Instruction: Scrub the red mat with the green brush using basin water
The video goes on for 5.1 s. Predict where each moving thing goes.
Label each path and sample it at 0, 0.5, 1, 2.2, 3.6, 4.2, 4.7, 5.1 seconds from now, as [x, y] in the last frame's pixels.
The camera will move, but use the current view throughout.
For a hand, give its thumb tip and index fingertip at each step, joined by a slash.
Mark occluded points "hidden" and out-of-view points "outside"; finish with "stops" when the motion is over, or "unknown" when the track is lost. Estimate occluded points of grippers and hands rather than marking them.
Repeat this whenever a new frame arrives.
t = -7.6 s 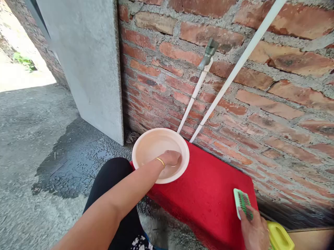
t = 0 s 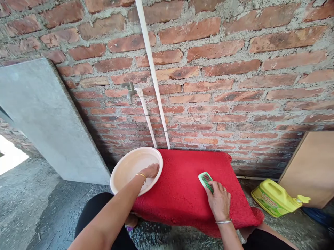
green and white scrub brush: [207, 183] [191, 187] [189, 188] [192, 186] stops
right hand: [207, 186]/[208, 184] [192, 192]/[192, 190] [191, 193]/[191, 190] [192, 191]/[193, 189] stops

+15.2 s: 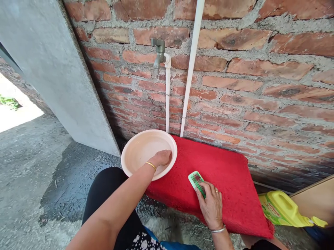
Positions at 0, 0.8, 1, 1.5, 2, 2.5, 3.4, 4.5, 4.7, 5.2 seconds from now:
green and white scrub brush: [197, 183] [194, 180] [216, 180] [197, 182] [212, 181] [203, 183] [203, 182] [221, 183] [224, 186] [228, 182]
right hand: [197, 189]/[199, 184] [195, 185]/[196, 181] [215, 182]/[220, 181] [197, 187]/[199, 183] [210, 184]/[214, 181] [202, 189]/[205, 184] [201, 188]/[205, 184] [219, 186]/[223, 183] [222, 190]/[226, 187] [226, 183]/[231, 182]

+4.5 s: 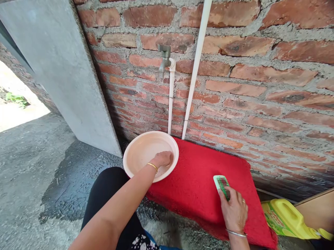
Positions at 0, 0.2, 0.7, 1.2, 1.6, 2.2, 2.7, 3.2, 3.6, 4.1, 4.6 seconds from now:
green and white scrub brush: [222, 187] [225, 191] [230, 187] [208, 186] [230, 191] [236, 193] [222, 189] stops
right hand: [221, 191]/[225, 188] [223, 195]/[227, 192] [228, 188]/[233, 187] [208, 191]/[210, 188] [228, 195]/[232, 192] [236, 195]/[240, 194] [221, 193]/[225, 190] stops

